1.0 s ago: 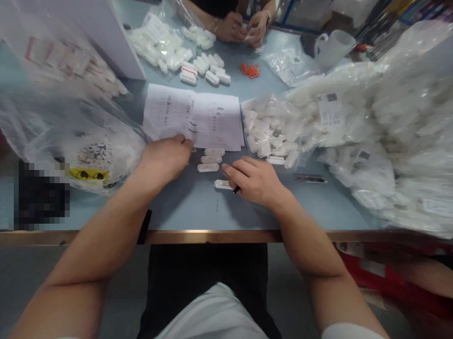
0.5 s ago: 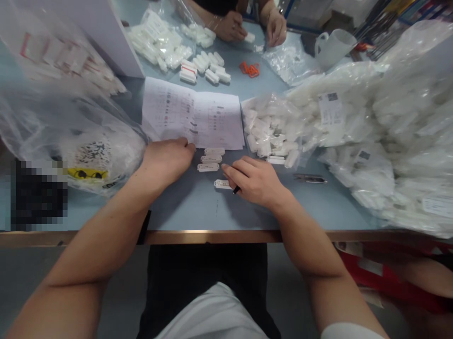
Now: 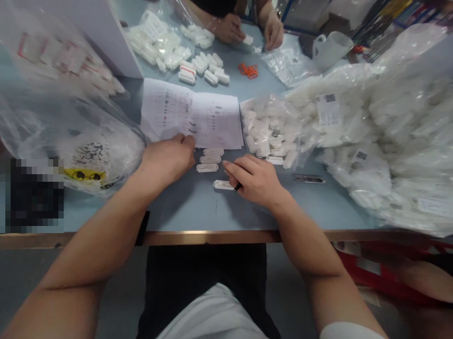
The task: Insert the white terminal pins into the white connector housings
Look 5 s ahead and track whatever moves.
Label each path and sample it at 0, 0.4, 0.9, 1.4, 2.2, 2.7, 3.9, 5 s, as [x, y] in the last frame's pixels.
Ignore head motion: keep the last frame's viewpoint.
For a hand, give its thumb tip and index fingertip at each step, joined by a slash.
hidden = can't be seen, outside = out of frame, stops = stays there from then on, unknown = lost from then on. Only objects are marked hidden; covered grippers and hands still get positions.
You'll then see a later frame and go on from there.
black pen-shaped tool: [238, 187] [242, 191] [241, 182] [240, 181] [238, 187] [238, 187] [236, 193] [231, 199]
left hand: [192, 151]/[189, 149] [218, 179]/[218, 182] [224, 169]/[220, 179] [216, 189]/[212, 179] [219, 185]/[214, 181] [220, 185]/[214, 181] [220, 184]/[213, 179] [215, 187]/[212, 183]
right hand: [232, 171]/[224, 166] [230, 177]/[219, 173] [227, 173]/[223, 175] [233, 176]/[228, 177] [234, 179]/[230, 184] [232, 178]/[229, 182] [233, 181]/[228, 183] [229, 192]/[227, 191]

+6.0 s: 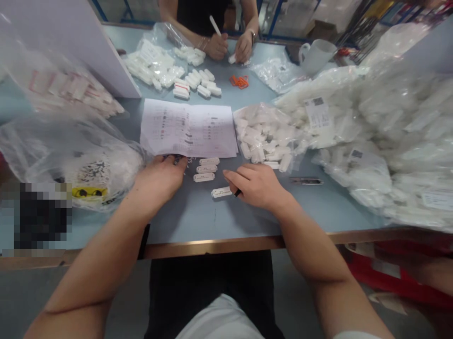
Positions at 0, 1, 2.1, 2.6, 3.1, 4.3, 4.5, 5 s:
black pen-shaped tool: [238, 192] [242, 185] [247, 187] [242, 198] [244, 200] [242, 191] [241, 189] [244, 198]
left hand: [175, 171]/[183, 162] [185, 164]/[185, 162] [220, 179]/[218, 181] [219, 183]/[218, 185] [218, 185]/[218, 186] [226, 178]/[220, 188] [227, 180]/[222, 189] [223, 179]/[218, 189]
right hand: [234, 178]/[225, 175] [240, 173]/[228, 169] [234, 182]/[231, 185] [240, 189]/[238, 196] [239, 191]/[237, 196] [230, 183]/[226, 186] [230, 183]/[225, 185] [239, 188]/[236, 193]

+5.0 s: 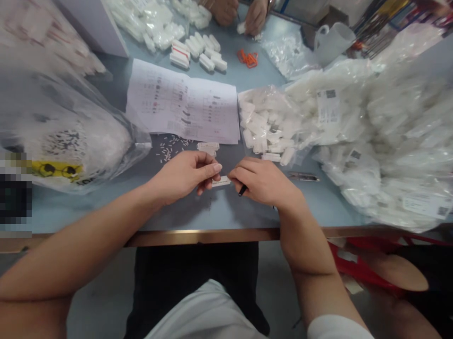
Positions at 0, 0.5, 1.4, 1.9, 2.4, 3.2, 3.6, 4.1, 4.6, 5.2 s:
black pen-shaped tool: [243, 189] [236, 196] [241, 194] [263, 167] [251, 160] [257, 156] [246, 162] [241, 167] [239, 169] [244, 167]
left hand: [223, 167]/[217, 177] [223, 173]/[217, 180] [224, 174]/[217, 181] [188, 158]/[181, 161] [216, 187]/[212, 176] [218, 176]/[215, 170] [214, 181]/[211, 171] stops
right hand: [238, 178]/[235, 184] [233, 181]/[235, 186] [238, 186]/[229, 183] [248, 156]/[237, 155] [237, 154]/[234, 163] [252, 137]/[252, 159] [227, 166]/[232, 167] [224, 168]/[234, 173] [223, 170]/[231, 175] [227, 166]/[234, 172]

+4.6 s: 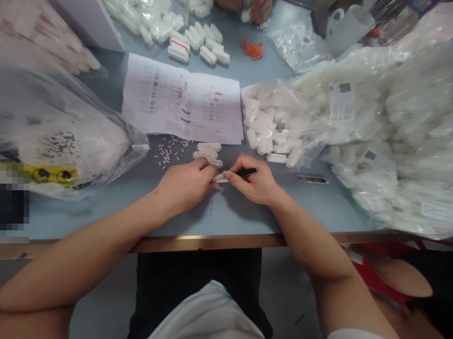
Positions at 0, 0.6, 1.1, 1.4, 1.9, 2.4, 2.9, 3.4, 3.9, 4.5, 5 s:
black pen-shaped tool: [243, 172] [248, 170] [243, 172] [241, 174] [246, 171] [246, 173] [247, 171] [252, 167] [246, 172] stops

